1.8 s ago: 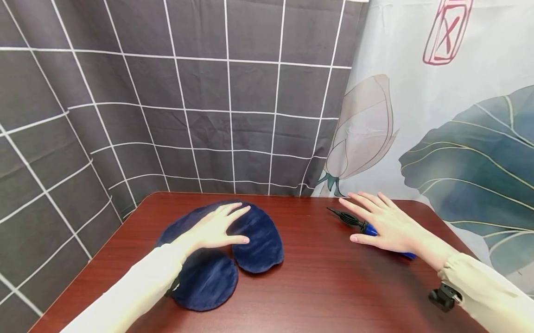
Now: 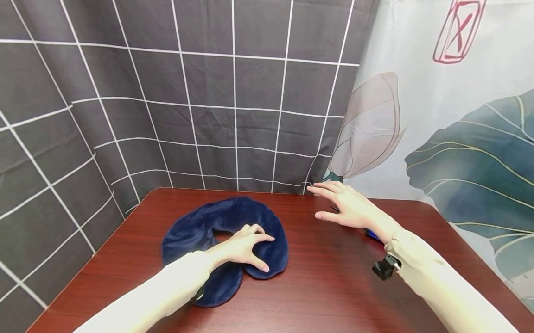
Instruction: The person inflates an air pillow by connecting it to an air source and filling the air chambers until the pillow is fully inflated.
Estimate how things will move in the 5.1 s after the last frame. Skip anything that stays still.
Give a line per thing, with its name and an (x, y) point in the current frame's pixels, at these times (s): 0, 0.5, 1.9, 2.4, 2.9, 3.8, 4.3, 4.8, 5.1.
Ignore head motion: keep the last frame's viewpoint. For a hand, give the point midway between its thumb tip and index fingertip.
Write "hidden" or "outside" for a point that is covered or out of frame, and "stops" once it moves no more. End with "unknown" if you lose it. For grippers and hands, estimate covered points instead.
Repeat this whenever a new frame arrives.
navy blue U-shaped inflatable neck pillow: (226, 242) (233, 243) (258, 242) (259, 245) (259, 246) (264, 245) stops
left hand: (274, 256) (278, 266) (288, 294) (295, 255) (280, 252) (278, 253) (274, 252) stops
right hand: (316, 203) (316, 197) (312, 204) (312, 203) (312, 203) (314, 209) (316, 216) (314, 227) (311, 230)

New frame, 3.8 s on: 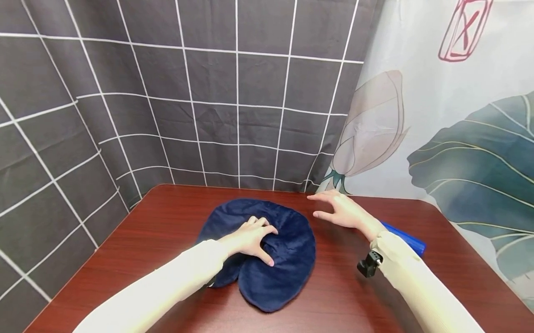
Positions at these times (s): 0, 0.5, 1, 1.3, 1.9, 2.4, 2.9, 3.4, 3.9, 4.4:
navy blue U-shaped inflatable neck pillow: (265, 242) (265, 241) (265, 240) (265, 240) (264, 240) (262, 240) (261, 241) (263, 239) (266, 233) (266, 231)
left hand: (279, 251) (275, 250) (275, 250) (275, 250) (275, 250) (288, 244) (303, 250) (302, 259) (295, 262) (284, 264)
right hand: (316, 207) (318, 214) (315, 225) (313, 228) (315, 228) (316, 226) (317, 227) (320, 229) (324, 238) (321, 246)

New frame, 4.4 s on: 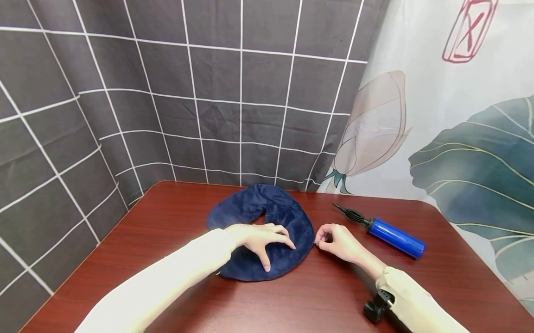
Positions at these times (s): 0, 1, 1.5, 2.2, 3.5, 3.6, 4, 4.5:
left hand: (285, 261) (269, 268) (272, 264) (283, 274) (274, 281) stops
right hand: (322, 245) (310, 257) (306, 261) (306, 261) (304, 271) (304, 270) (307, 266) (308, 261)

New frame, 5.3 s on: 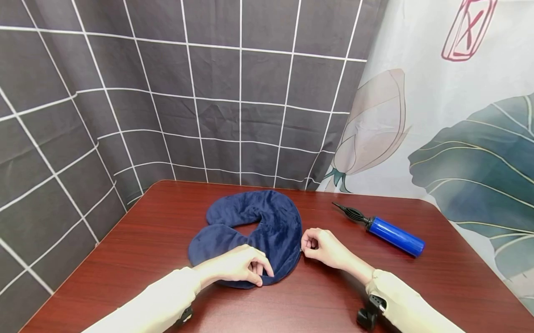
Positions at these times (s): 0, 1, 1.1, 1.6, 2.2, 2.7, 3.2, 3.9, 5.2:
left hand: (271, 283) (254, 277) (252, 274) (247, 266) (252, 266) (278, 261) (277, 263) stops
right hand: (309, 251) (310, 245) (309, 245) (309, 244) (309, 245) (308, 245) (309, 244) (311, 238) (311, 223)

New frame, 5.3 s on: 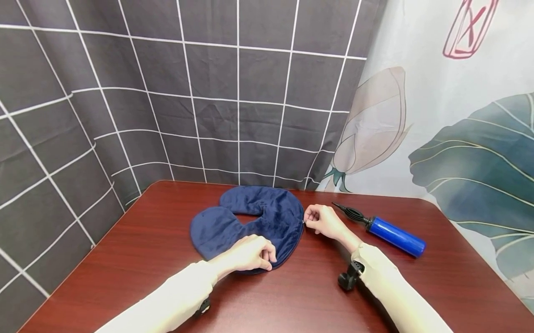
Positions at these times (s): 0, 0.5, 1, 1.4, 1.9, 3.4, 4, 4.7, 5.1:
right hand: (310, 223) (311, 217) (311, 211) (310, 207) (312, 206) (299, 221) (304, 230) stops

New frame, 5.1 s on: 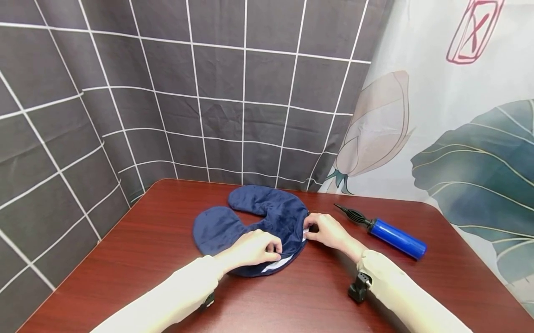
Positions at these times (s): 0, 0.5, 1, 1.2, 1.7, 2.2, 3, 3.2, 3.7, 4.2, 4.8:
left hand: (282, 257) (288, 245) (291, 242) (285, 234) (272, 231) (276, 233) (273, 232) (274, 234) (277, 240) (274, 239) (272, 238)
right hand: (307, 234) (307, 234) (306, 235) (305, 235) (304, 234) (304, 235) (304, 235) (304, 237) (305, 242) (298, 238) (285, 238)

